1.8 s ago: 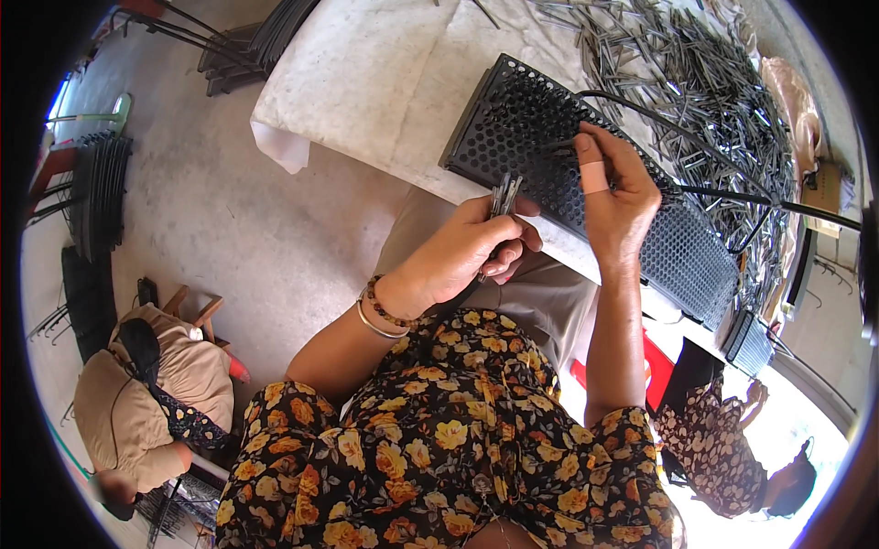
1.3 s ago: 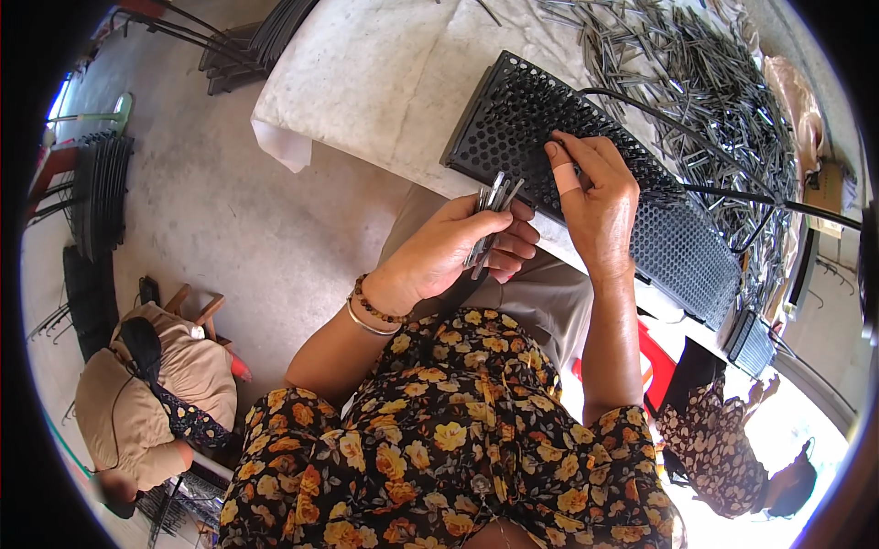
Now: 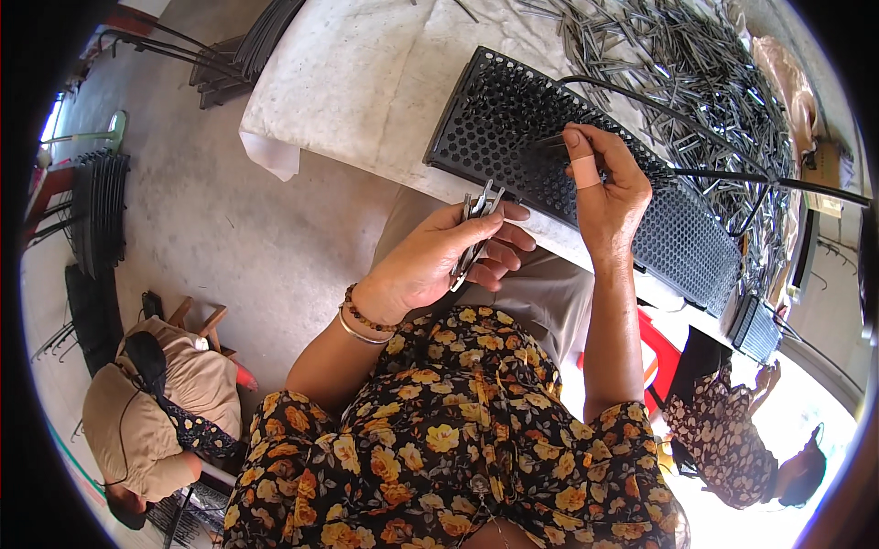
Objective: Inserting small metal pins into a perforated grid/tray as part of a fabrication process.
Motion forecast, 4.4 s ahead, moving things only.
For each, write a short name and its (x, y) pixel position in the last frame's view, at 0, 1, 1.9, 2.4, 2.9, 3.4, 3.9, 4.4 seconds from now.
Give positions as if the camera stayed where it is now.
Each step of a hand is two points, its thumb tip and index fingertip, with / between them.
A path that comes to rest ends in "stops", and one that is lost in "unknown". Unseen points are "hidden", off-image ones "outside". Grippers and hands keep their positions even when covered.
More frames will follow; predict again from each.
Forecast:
bundle of thin metal pins: (475, 228) (480, 230) (464, 202) (490, 209) (514, 228) (519, 224) (531, 216) (522, 223)
left hand: (499, 209)/(522, 218) (499, 221)/(521, 230) (471, 177)/(504, 169) (500, 190)/(529, 186) (536, 219)/(555, 225) (545, 217)/(564, 228) (542, 223)/(560, 235) (534, 226)/(557, 237)
right hand: (568, 139)/(570, 130) (549, 142)/(555, 130) (543, 203)/(537, 178) (583, 216)/(584, 195) (573, 155)/(576, 138) (580, 184)/(580, 172) (584, 150)/(590, 139) (561, 163)/(565, 145)

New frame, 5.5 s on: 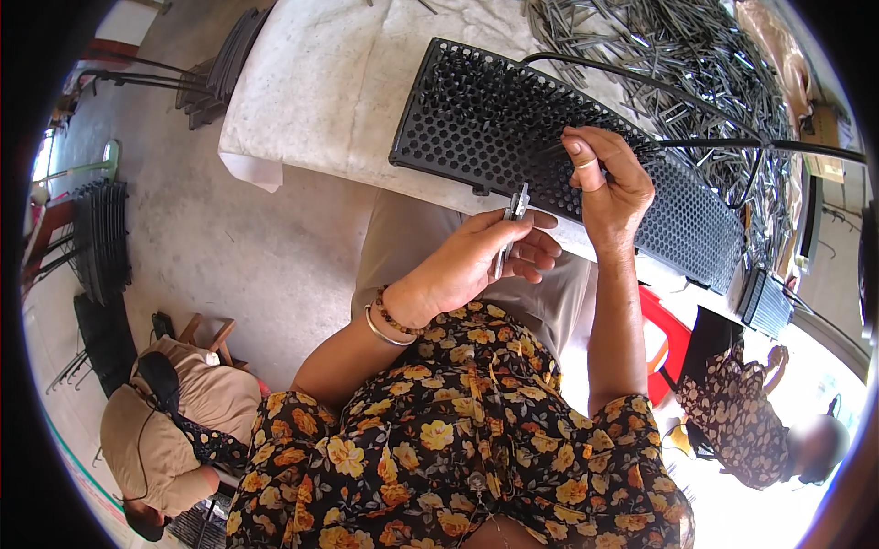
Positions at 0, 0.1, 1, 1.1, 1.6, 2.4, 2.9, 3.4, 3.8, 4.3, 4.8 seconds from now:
bundle of thin metal pins: (512, 220) (508, 217) (509, 214) (504, 213) (513, 207) (521, 217) (513, 225) (519, 227) (520, 227) (537, 234) (538, 224)
left hand: (523, 217)/(549, 225) (521, 213)/(547, 222) (520, 214)/(542, 223) (517, 212)/(541, 218) (521, 213)/(546, 222) (541, 217)/(564, 223) (528, 220)/(552, 230) (533, 225)/(559, 235) (525, 233)/(548, 244) (530, 241)/(563, 232) (534, 233)/(563, 233)
right hand: (572, 141)/(571, 131) (570, 142)/(568, 132) (552, 151)/(558, 131) (552, 149)/(558, 129) (568, 156)/(572, 141) (606, 158)/(604, 148) (585, 155)/(588, 143) (573, 162)/(575, 142) (543, 221)/(549, 192) (620, 158)/(626, 150) (599, 173)/(608, 159)

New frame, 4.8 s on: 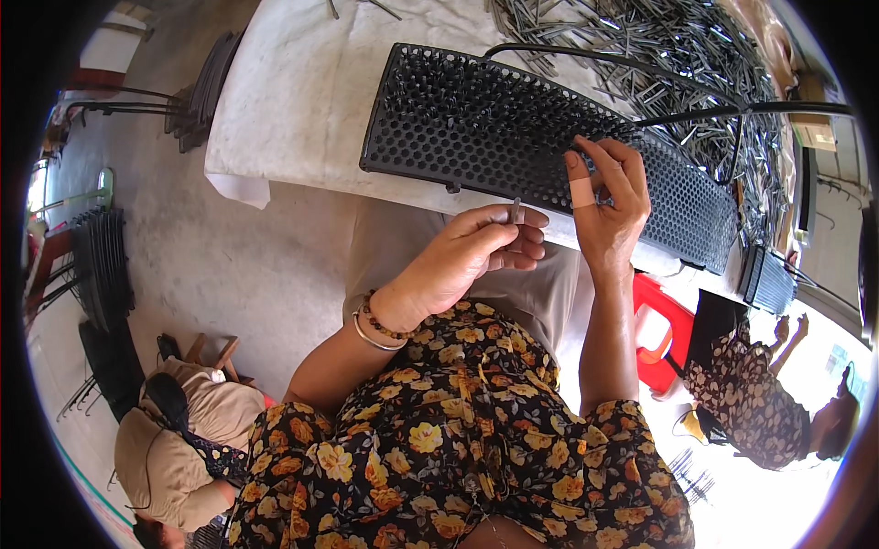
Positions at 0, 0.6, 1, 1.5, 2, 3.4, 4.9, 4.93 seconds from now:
left hand: (511, 225)/(541, 223) (519, 231)/(534, 217) (366, 148)/(364, 124) (407, 10)/outside (665, 55)/(656, 21) (669, 66)/(651, 21) (606, 57)/(611, 38) (606, 54)/(610, 36)
right hand: (573, 159)/(581, 143) (578, 173)/(581, 155) (578, 149)/(588, 135) (700, 211)/(705, 201) (680, 222)/(685, 219) (663, 228)/(676, 224) stops

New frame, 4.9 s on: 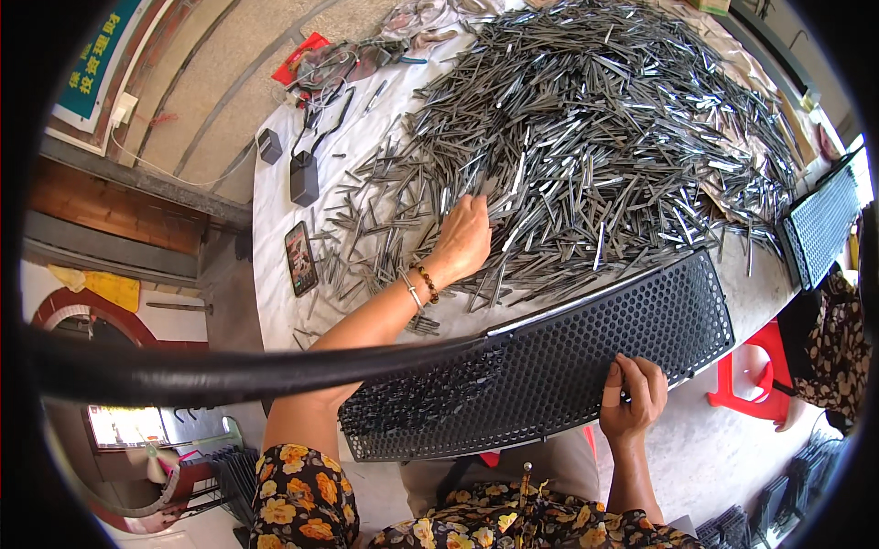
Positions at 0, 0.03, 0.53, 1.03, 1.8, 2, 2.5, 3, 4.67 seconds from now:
left hand: (489, 228)/(479, 204) (487, 225)/(478, 201) (539, 190)/(535, 159) (551, 209)/(553, 173) (464, 247)/(481, 219) (469, 172)/(447, 139) (480, 227)/(469, 186) (468, 237)/(428, 188) (443, 242)/(432, 203)
right hand: (617, 365)/(623, 357) (617, 365)/(623, 358) (621, 362)/(625, 356) (617, 365)/(622, 359) (614, 364)/(621, 356) (618, 361)/(622, 355) (617, 364)/(620, 357) (614, 363)/(618, 355) (597, 364)/(607, 356)

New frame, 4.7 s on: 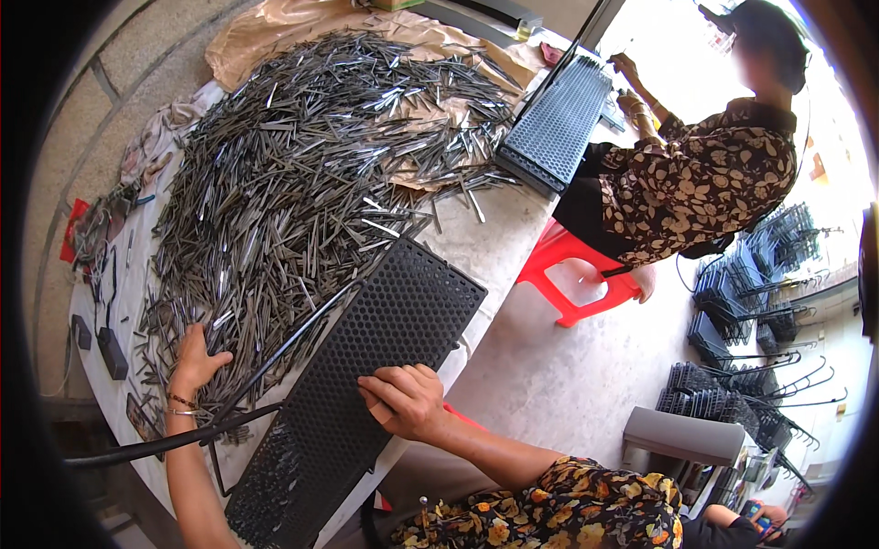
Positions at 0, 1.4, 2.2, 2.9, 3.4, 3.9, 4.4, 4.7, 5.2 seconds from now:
bundle of thin metal pins: hidden hidden (173, 320) (186, 332) (168, 325) (151, 317) (149, 332) (142, 347) (189, 497)
left hand: (224, 356)/(201, 327) (180, 315)/(177, 314) (180, 314)/(170, 317) (168, 310)/(174, 316) (177, 318)/(162, 321) (159, 309)/(153, 319) (149, 313)/(154, 316) (126, 331)/(132, 335) (166, 475)/(179, 474)
right hand: (368, 388)/(366, 379) (391, 365)/(388, 361) (397, 355)/(393, 351) (399, 355)/(396, 350) (403, 354)/(400, 346) (405, 355)/(402, 348) (403, 356)/(401, 348) (398, 363)/(392, 359) (237, 482)/(214, 445)

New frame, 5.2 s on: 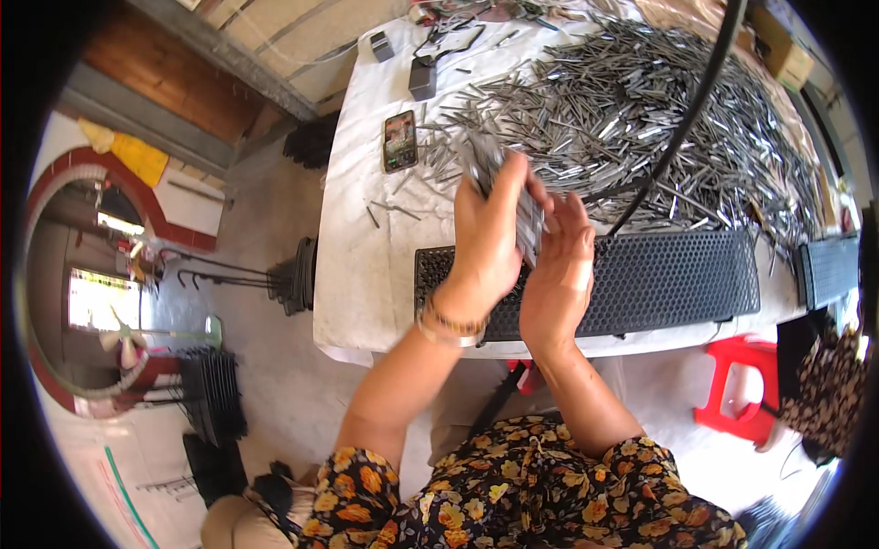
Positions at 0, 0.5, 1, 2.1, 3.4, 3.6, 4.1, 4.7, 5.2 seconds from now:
bundle of thin metal pins: (505, 195) (510, 307) (531, 353) (473, 368) (483, 357) (472, 360) (445, 366) stops
left hand: (524, 159)/(529, 173) (539, 314)/(529, 295) (550, 352)/(549, 354) (498, 364)/(499, 367) (502, 365)/(508, 363) (490, 370)/(497, 367) (462, 366)/(471, 362) stops
right hand: (591, 232)/(567, 197) (555, 288)/(521, 267) (573, 300)/(540, 290) (524, 346)/(513, 338) (507, 326)/(509, 317) (489, 328)/(489, 326) (433, 289)/(434, 278) (431, 291)/(430, 282) (430, 294)/(430, 285)

